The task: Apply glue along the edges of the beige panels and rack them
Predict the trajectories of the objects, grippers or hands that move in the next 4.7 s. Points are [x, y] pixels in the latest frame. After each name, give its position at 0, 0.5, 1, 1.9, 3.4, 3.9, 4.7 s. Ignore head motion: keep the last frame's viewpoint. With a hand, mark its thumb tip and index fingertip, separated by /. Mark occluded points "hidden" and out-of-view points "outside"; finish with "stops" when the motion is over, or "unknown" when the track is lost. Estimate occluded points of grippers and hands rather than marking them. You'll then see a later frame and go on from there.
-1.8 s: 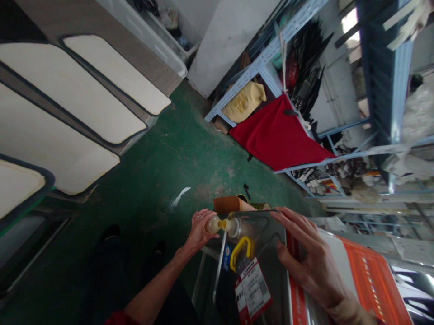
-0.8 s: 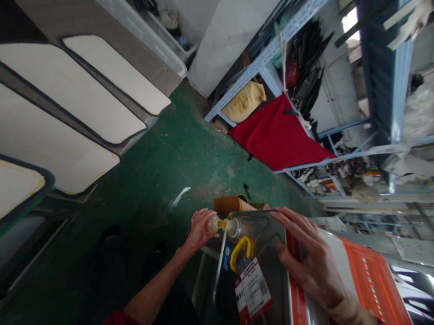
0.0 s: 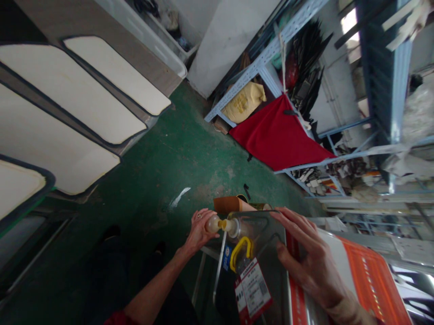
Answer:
large orange and silver metal glue can: [296, 272] [296, 272] [297, 272] [299, 272] [307, 276] stops
right hand: [281, 239]/[272, 215] [280, 239]/[273, 214] [281, 238]/[274, 215] [285, 239]/[276, 215] [295, 243]/[286, 217] stops

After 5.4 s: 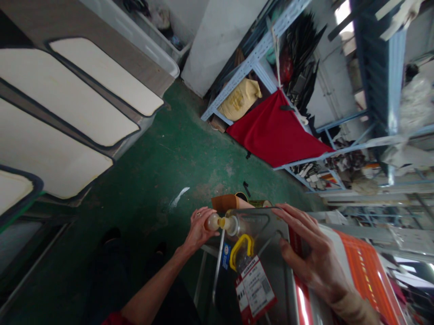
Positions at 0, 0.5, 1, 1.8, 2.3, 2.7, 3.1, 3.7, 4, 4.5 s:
large orange and silver metal glue can: [296, 269] [296, 269] [296, 269] [295, 269] [296, 270] [297, 270] [297, 270] [301, 271] [307, 276] [320, 289]
left hand: [220, 236]/[216, 213] [221, 234]/[216, 212] [221, 235]/[216, 213] [221, 234]/[217, 213] [221, 233]/[217, 212] [222, 235]/[217, 212] [222, 235]/[218, 212] [222, 236]/[218, 213] [224, 237]/[219, 213] [230, 238]/[225, 214]
right hand: [283, 236]/[275, 211] [283, 236]/[275, 212] [282, 237]/[274, 211] [283, 236]/[273, 211] [283, 236]/[274, 211] [283, 236]/[274, 211] [283, 236]/[274, 211] [286, 237]/[277, 212] [293, 239]/[284, 214] [316, 246]/[308, 219]

